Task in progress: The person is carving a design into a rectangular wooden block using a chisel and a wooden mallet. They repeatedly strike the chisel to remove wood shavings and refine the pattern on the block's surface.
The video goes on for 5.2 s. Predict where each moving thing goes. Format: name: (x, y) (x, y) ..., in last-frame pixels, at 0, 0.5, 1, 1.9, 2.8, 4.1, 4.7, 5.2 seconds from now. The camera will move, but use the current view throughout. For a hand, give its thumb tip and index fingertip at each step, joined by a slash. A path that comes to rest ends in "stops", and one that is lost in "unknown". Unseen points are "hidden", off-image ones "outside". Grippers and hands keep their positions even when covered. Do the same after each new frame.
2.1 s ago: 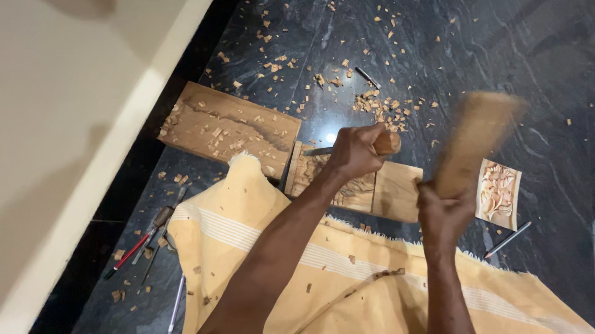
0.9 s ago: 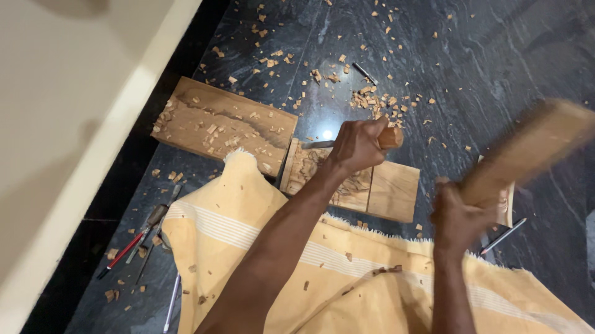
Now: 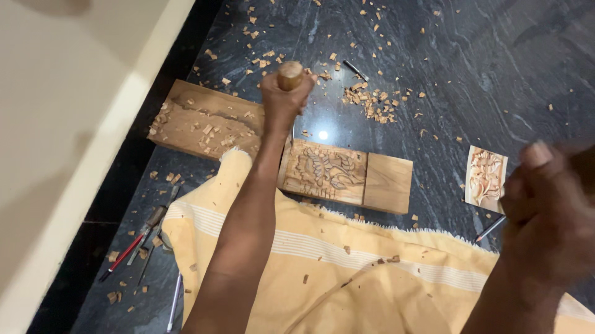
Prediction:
wooden-handled chisel: (290, 91) (272, 96) (294, 90) (295, 96) (363, 136) (356, 146) (370, 162) (358, 149)
wooden bar mallet: (576, 176) (416, 46) (558, 52) (565, 98) (463, 193) (415, 152) (480, 176) (513, 165)
left hand: (313, 79)/(308, 79) (276, 78)/(275, 76) (312, 79)/(309, 83) (312, 89)/(312, 89) (390, 131)/(385, 132) (368, 142)/(374, 136) (390, 159)/(395, 152) (378, 147)/(379, 137)
right hand: (535, 153)/(539, 180) (387, 107)/(421, 84) (470, 82)/(530, 53) (472, 133)/(500, 135) (417, 221)/(435, 220) (400, 181)/(417, 173) (433, 206)/(454, 203) (450, 195)/(479, 191)

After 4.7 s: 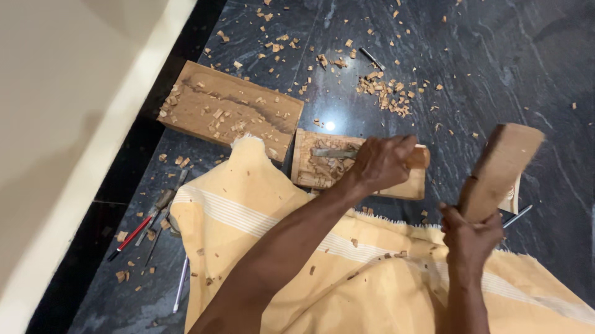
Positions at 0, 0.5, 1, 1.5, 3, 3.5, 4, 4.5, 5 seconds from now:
wooden-handled chisel: (381, 156) (370, 142) (363, 143) (375, 146) (373, 143) (367, 142) (361, 142) (364, 140) (360, 137)
wooden bar mallet: (495, 176) (534, 167) (429, 154) (523, 165) (528, 167) (493, 143) (428, 153) (552, 179) (455, 136)
left hand: (402, 155)/(408, 148) (392, 141)/(394, 131) (390, 137)/(390, 129) (402, 145)/(404, 128) (399, 141)/(399, 135) (392, 143)/(393, 119) (384, 143)/(382, 132) (387, 141)/(389, 129) (384, 138)/(384, 127)
right hand: (444, 205)/(465, 202) (464, 194)/(495, 192) (416, 186)/(437, 174) (456, 189)/(484, 192) (458, 188)/(490, 189) (426, 175)/(452, 169) (404, 188)/(426, 178) (482, 197)/(518, 192) (416, 174)/(445, 161)

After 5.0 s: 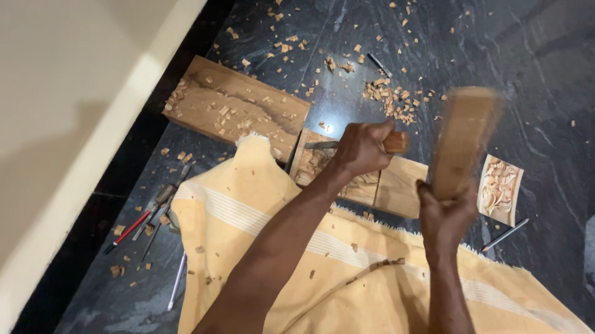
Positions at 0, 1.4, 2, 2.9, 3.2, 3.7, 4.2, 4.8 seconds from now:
wooden-handled chisel: (366, 144) (362, 149) (361, 152) (356, 156) (357, 159) (354, 162) (373, 169) (370, 149)
wooden bar mallet: (462, 147) (434, 172) (433, 171) (438, 176) (543, 200) (419, 177) (370, 160) (512, 191)
wooden block with carved design: (359, 173) (359, 173) (359, 173) (359, 173) (359, 173) (359, 173) (347, 158) (349, 155)
left hand: (389, 146)/(390, 135) (387, 147)/(386, 140) (384, 151)/(382, 147) (381, 158)/(381, 147) (378, 161)/(382, 150) (374, 167)/(380, 153) (397, 177)/(395, 168) (393, 152)/(397, 131)
right hand: (422, 183)/(451, 171) (404, 202)/(428, 194) (445, 198)/(433, 197) (402, 205)/(430, 194) (460, 209)/(494, 213) (391, 210)/(412, 200) (380, 189)/(394, 179) (460, 211)/(475, 214)

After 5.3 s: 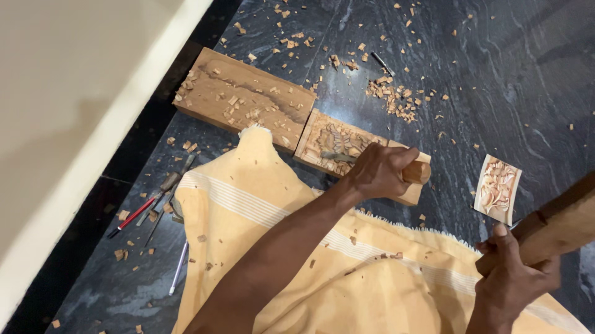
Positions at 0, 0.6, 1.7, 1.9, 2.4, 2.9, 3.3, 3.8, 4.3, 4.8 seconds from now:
wooden-handled chisel: (384, 166) (383, 155) (370, 160) (369, 159) (365, 156) (361, 155) (363, 154) (365, 160) (362, 159) (360, 162)
wooden bar mallet: (553, 230) (571, 251) (519, 188) (428, 182) (500, 186) (428, 176) (462, 177) (515, 192) (453, 187) (419, 189)
left hand: (407, 173)/(410, 162) (409, 158)/(403, 150) (390, 165)/(394, 155) (383, 166)/(399, 146) (385, 162)/(392, 148) (379, 161)/(386, 150) (387, 158)/(388, 148) (386, 165)/(387, 156) (376, 164)/(390, 147) (375, 168)/(383, 158)
right hand: (498, 230)/(512, 234) (530, 229)/(556, 239) (433, 214)/(460, 209) (404, 211)/(422, 213) (420, 204)/(437, 202) (395, 204)/(415, 197) (415, 205)/(440, 201) (440, 204)/(471, 205) (403, 211)/(423, 207) (393, 216)/(413, 203)

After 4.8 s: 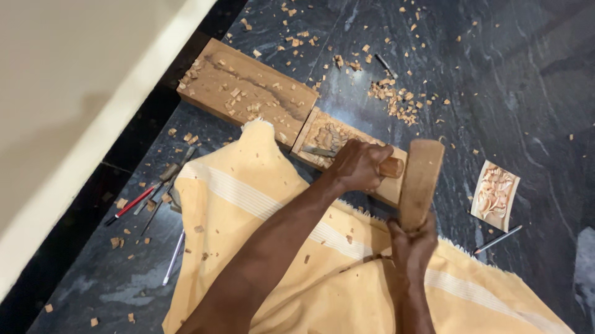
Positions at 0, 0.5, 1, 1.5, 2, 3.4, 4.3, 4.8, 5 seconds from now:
wooden-handled chisel: (361, 161) (361, 163) (359, 165) (358, 166) (357, 168) (313, 100) (311, 107) (293, 94) (309, 95)
wooden bar mallet: (419, 189) (538, 227) (420, 191) (494, 200) (445, 198) (466, 64) (397, 64) (455, 86) (554, 96)
left hand: (375, 168)/(384, 158) (380, 171)/(383, 161) (375, 173)/(379, 166) (376, 172)/(380, 165) (374, 177)/(379, 169) (335, 95)/(331, 100) (335, 104)/(331, 105) (309, 80)/(311, 82) (328, 88)/(329, 89)
right hand: (392, 216)/(412, 204) (467, 218)/(490, 226) (391, 217)/(405, 209) (433, 219)/(454, 215) (385, 225)/(399, 215) (431, 110)/(467, 86) (401, 130)/(423, 113) (418, 151)/(461, 141) (471, 139)/(537, 129)

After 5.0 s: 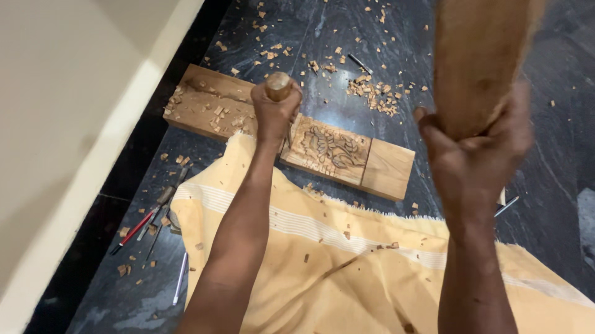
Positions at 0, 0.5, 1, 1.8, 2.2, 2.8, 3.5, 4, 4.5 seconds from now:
wooden-handled chisel: (281, 100) (293, 105) (295, 114) (292, 89) (305, 103) (299, 99) (301, 104) (293, 93) (291, 89)
wooden bar mallet: (479, 63) (368, 56) (334, 102) (497, 132) (350, 68) (393, 55) (335, 87) (473, 63) (357, 46)
left hand: (298, 91)/(298, 92) (313, 102)/(312, 102) (315, 107)/(310, 104) (310, 79)/(310, 79) (323, 95)/(323, 92) (319, 94)/(318, 94) (323, 99)/(321, 94) (312, 84)/(314, 85) (303, 78)/(302, 79)
right hand: (421, 114)/(471, 94) (368, 112)/(398, 94) (366, 147)/(378, 128) (433, 176)/(457, 171) (382, 107)/(392, 93) (396, 109)/(424, 89) (369, 127)/(381, 112) (426, 108)/(477, 99) (374, 101)/(401, 78)

